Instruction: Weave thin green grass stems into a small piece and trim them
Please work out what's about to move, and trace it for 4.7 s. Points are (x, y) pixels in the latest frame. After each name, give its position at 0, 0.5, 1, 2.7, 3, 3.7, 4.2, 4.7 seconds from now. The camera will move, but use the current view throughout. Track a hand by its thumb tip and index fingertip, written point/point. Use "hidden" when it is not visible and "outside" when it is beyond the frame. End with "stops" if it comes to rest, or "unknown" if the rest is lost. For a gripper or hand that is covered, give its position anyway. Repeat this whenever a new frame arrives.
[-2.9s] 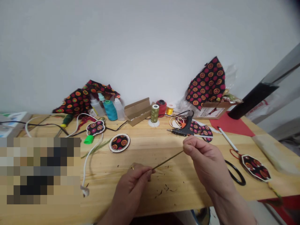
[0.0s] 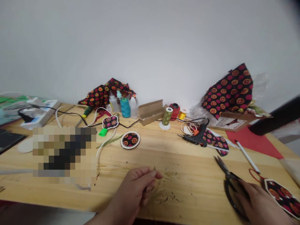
bunch of thin green stems: (154, 170) (154, 170) (151, 168) (144, 166) (145, 165) (140, 165) (148, 159) (158, 164)
black scissors: (233, 184) (212, 192) hidden (226, 184) (230, 181) (236, 186) stops
left hand: (156, 170)/(160, 178) (157, 170)/(161, 177) (153, 169)/(157, 176) (148, 164)/(150, 170) (148, 166)/(151, 172) (145, 166)/(147, 171) (152, 159)/(157, 164) (160, 166)/(161, 181)
right hand: (235, 188)/(233, 183) (213, 203)/(210, 187) unknown

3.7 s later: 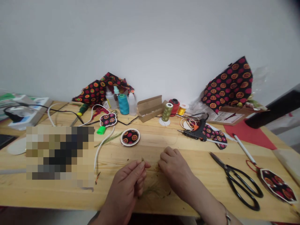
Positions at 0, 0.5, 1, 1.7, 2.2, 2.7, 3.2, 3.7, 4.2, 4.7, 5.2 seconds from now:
bunch of thin green stems: (142, 162) (151, 155) (161, 160) (163, 162) (163, 161) (164, 162) (167, 164) (169, 171) (168, 166) (169, 164) (160, 163)
left hand: (148, 162)/(150, 167) (155, 155)/(159, 160) (163, 162)/(165, 176) (166, 164)/(167, 176) (166, 163)/(168, 174) (167, 164)/(165, 179) (169, 165)/(167, 181) (174, 173)/(174, 187) (171, 167)/(173, 179) (171, 167)/(174, 172) (161, 157)/(165, 160)
right hand: (161, 166)/(161, 169) (166, 163)/(169, 171) (170, 163)/(171, 176) (170, 163)/(168, 169) (170, 162)/(168, 168) (171, 162)/(170, 167) (170, 166)/(164, 157) (172, 176)/(169, 171) (170, 163)/(173, 168) (172, 158)/(168, 158) (167, 162)/(160, 148)

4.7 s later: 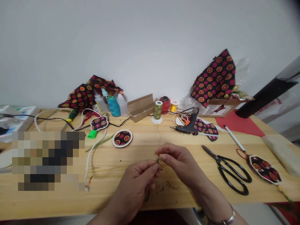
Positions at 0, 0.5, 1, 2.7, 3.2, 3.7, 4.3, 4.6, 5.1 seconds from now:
bunch of thin green stems: (157, 161) (148, 161) (148, 160) hidden hidden hidden (137, 158) (140, 156) (149, 157)
left hand: (160, 164)/(164, 168) (149, 156)/(154, 158) (147, 155)/(149, 153) unknown
right hand: (160, 155)/(157, 155) (154, 159)/(148, 146) (151, 164)/(145, 161) (156, 86)/(154, 89) outside (193, 134)/(170, 134) (142, 154)/(131, 150) (143, 158)/(134, 165) (160, 159)/(158, 166)

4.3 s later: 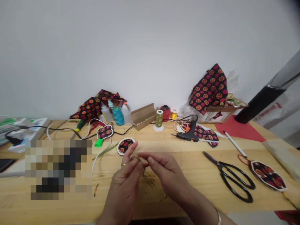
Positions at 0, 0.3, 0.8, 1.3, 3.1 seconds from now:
bunch of thin green stems: (142, 164) (145, 161) (152, 163) (158, 162) (167, 177)
left hand: (142, 161)/(146, 161) (145, 159)/(145, 151) (142, 157)/(142, 152) (143, 159)/(142, 156) (168, 178)/(175, 181)
right hand: (146, 160)/(136, 156) (147, 163)/(139, 170) (163, 165)/(161, 172) (176, 161)/(175, 169) (172, 172)/(170, 179)

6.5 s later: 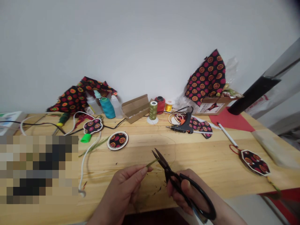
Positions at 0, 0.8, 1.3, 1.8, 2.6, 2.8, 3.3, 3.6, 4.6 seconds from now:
bunch of thin green stems: (150, 164) (146, 160) (141, 154) (137, 152) (150, 160) (152, 166) (150, 168) (150, 167) (152, 164)
black scissors: (177, 180) (201, 163) (182, 193) (195, 180) (215, 162) stops
left hand: (147, 167)/(152, 171) (142, 163)/(147, 165) (139, 159)/(142, 158) (135, 158)/(139, 157) (148, 164)/(152, 166) (151, 167)/(156, 174) (151, 168)/(157, 172) (149, 167)/(156, 180) (152, 170)/(156, 169)
right hand: (186, 181)/(170, 195) (196, 165)/(202, 171) (186, 208)/(191, 211) unknown

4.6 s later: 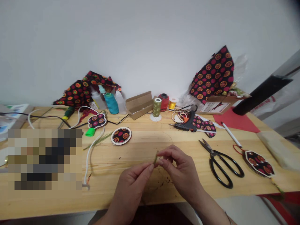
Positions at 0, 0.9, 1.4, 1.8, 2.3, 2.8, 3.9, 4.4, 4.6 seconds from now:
bunch of thin green stems: (155, 159) (158, 161) (146, 153) (138, 146) (143, 144) (152, 145) (157, 150) (160, 151) (160, 150)
left hand: (155, 166)/(159, 164) (155, 166)/(161, 166) (144, 157)/(149, 158) (134, 151)/(140, 151) (142, 148)/(147, 148) (155, 150)/(158, 151) (160, 154)/(163, 156) (162, 157)/(165, 156) (161, 157)/(164, 156)
right hand: (160, 159)/(157, 157) (163, 154)/(163, 160) (165, 159)/(162, 163) (156, 199)/(146, 195) (158, 161)/(159, 170) (157, 151)/(158, 161) (159, 149)/(161, 151) (163, 147)/(164, 153) (169, 141)/(166, 145)

